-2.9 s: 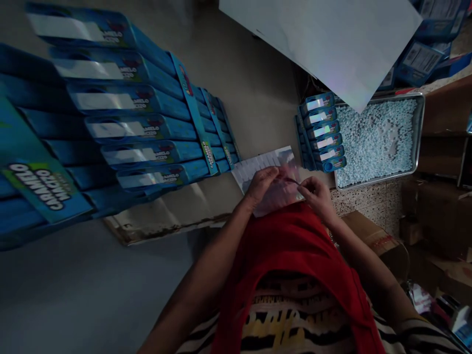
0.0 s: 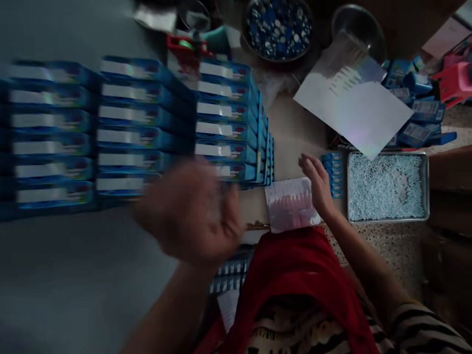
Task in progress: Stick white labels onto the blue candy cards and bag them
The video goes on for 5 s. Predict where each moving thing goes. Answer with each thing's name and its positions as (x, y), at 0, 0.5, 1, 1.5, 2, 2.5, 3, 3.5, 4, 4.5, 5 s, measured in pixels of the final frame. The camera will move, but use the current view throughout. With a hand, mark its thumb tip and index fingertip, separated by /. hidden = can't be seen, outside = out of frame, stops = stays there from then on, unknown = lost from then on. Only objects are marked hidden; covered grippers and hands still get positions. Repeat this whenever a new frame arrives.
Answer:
white label strip: hidden hidden hidden (314, 192) (326, 185) (328, 156) stops
white label strip: hidden hidden hidden hidden hidden hidden hidden (339, 166) (333, 166) (327, 164) (327, 163)
left hand: (250, 193)/(239, 166) (298, 186)/(298, 183) (294, 184)/(295, 186) (299, 181)/(300, 180) (322, 183)/(318, 187) (321, 157)/(318, 160) (320, 156)/(318, 159) unknown
right hand: (302, 164)/(296, 157) (309, 204)/(306, 199) (304, 198)/(299, 186) (316, 198)/(316, 200) (329, 186)/(332, 191) (334, 156)/(334, 160) (334, 156)/(333, 159) (338, 154)/(340, 159) (335, 151)/(340, 160) (335, 163)/(341, 161) (335, 163)/(341, 160)

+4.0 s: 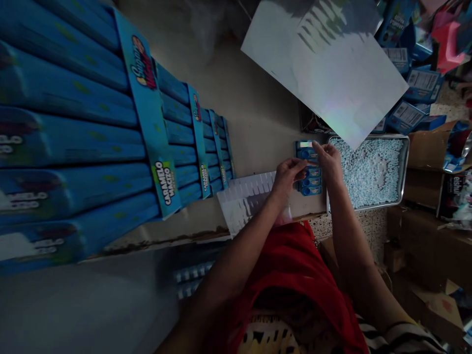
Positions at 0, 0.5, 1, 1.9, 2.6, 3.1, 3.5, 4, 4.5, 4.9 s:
sheet of white labels: (251, 202) (251, 202) (251, 202) (259, 209) (255, 209) (253, 209) (253, 208) (252, 200) stops
white label strip: (311, 163) (304, 157) (304, 155) stops
white label strip: hidden hidden hidden hidden hidden hidden (280, 190) (291, 189) (301, 181) (304, 165)
left hand: (308, 161)/(304, 165) (299, 155)/(295, 159) (298, 154)/(294, 158) (273, 178)/(273, 172) (271, 175)/(271, 180) (274, 178)/(273, 183) (274, 178)/(274, 182) (275, 167)/(287, 179) (298, 176)/(292, 177) (298, 163)/(294, 163)
right hand: (314, 141)/(321, 151) (314, 153)/(322, 150) (315, 152)/(322, 149) (287, 194)/(283, 186) (284, 193)/(282, 189) (282, 188)/(276, 180) (282, 188)/(282, 189) (299, 193)/(305, 192) (306, 179)/(312, 183) (313, 161)/(315, 166)

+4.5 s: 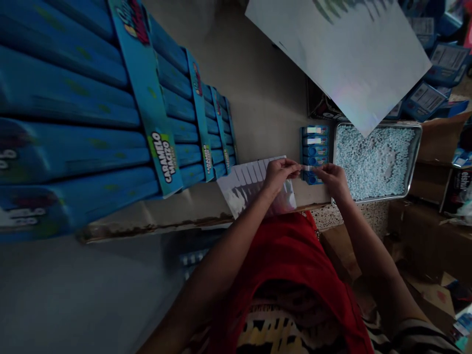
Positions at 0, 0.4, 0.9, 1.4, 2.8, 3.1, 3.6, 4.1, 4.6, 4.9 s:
sheet of white labels: (257, 187) (257, 187) (257, 187) (257, 187) (264, 207) (263, 205) (266, 216) (264, 220) (265, 222) (262, 217)
white label strip: (308, 168) (310, 152) (311, 151) (313, 150) stops
left hand: (304, 164)/(297, 165) (303, 150)/(300, 151) (304, 150)/(300, 150) (299, 155)/(293, 150) (243, 206)/(242, 195) (239, 217)/(241, 199) (238, 208)/(236, 208) (251, 205)/(252, 203) (244, 206)/(238, 207) (237, 201)/(231, 200)
right hand: (312, 167)/(318, 172) (319, 149)/(321, 154) (320, 150)/(321, 154) (326, 148)/(335, 147) (290, 203)/(290, 189) (287, 206)/(288, 189) (287, 200)/(289, 201) (262, 201)/(263, 201) (285, 197)/(287, 199) (290, 195)/(290, 197)

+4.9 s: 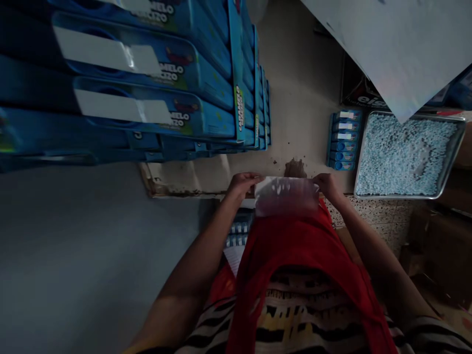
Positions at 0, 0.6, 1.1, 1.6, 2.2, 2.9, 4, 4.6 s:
sheet of white labels: (286, 197) (295, 176) (295, 175) (294, 178) (292, 178) (286, 171) stops
white label strip: hidden hidden hidden hidden hidden (317, 174) (336, 148) (337, 149)
left hand: (266, 178)/(260, 178) (265, 171)/(262, 161) (265, 175)/(264, 163) (264, 174)/(263, 163) (260, 170)/(262, 161) (313, 166)/(309, 169) (329, 145)/(327, 149) (330, 146)/(327, 149)
right hand: (313, 180)/(312, 183) (280, 175)/(276, 165) (272, 181)/(263, 169) (272, 181)/(264, 177) (273, 185)/(274, 186) (320, 177)/(323, 181) (347, 148)/(347, 150) (346, 149)/(347, 151)

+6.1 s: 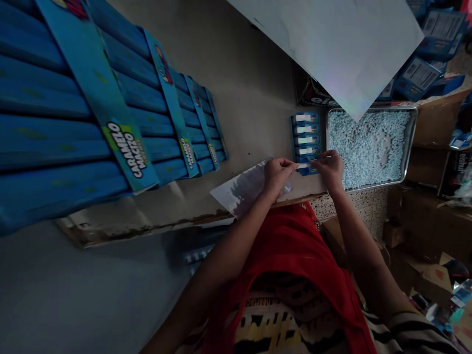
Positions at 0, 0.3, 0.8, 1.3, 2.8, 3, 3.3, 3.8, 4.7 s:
white label strip: hidden hidden hidden hidden (259, 196) (274, 192) (291, 191) (305, 173) (309, 168)
left hand: (298, 164)/(295, 167) (298, 162)/(294, 165) (302, 159)/(298, 163) (254, 177)/(251, 172) (232, 186)/(223, 182) (254, 184)/(263, 185) (287, 186)/(281, 187) (298, 170)/(296, 171) (288, 170)/(286, 166)
right hand: (313, 163)/(320, 157) (315, 159)/(321, 151) (315, 155)/(326, 148) (315, 154)/(326, 151) (265, 194)/(270, 197) unknown

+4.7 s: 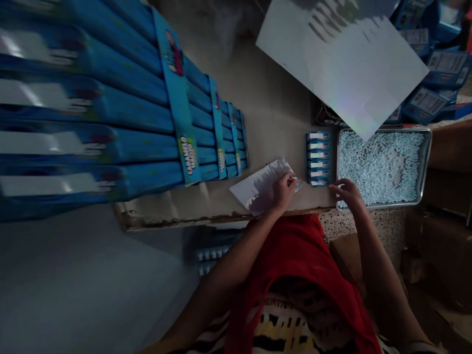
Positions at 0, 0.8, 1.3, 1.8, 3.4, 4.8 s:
sheet of white labels: (264, 187) (260, 188) (267, 185) (252, 193) (265, 181) (267, 180)
left hand: (298, 182)/(297, 178) (251, 198)/(256, 198) (239, 194)/(241, 197) (217, 199)/(228, 198) unknown
right hand: (324, 184)/(332, 187) (263, 198)/(265, 188) (253, 182)/(248, 180) (229, 214)/(231, 202) (247, 179)/(244, 175) (293, 199)/(290, 194)

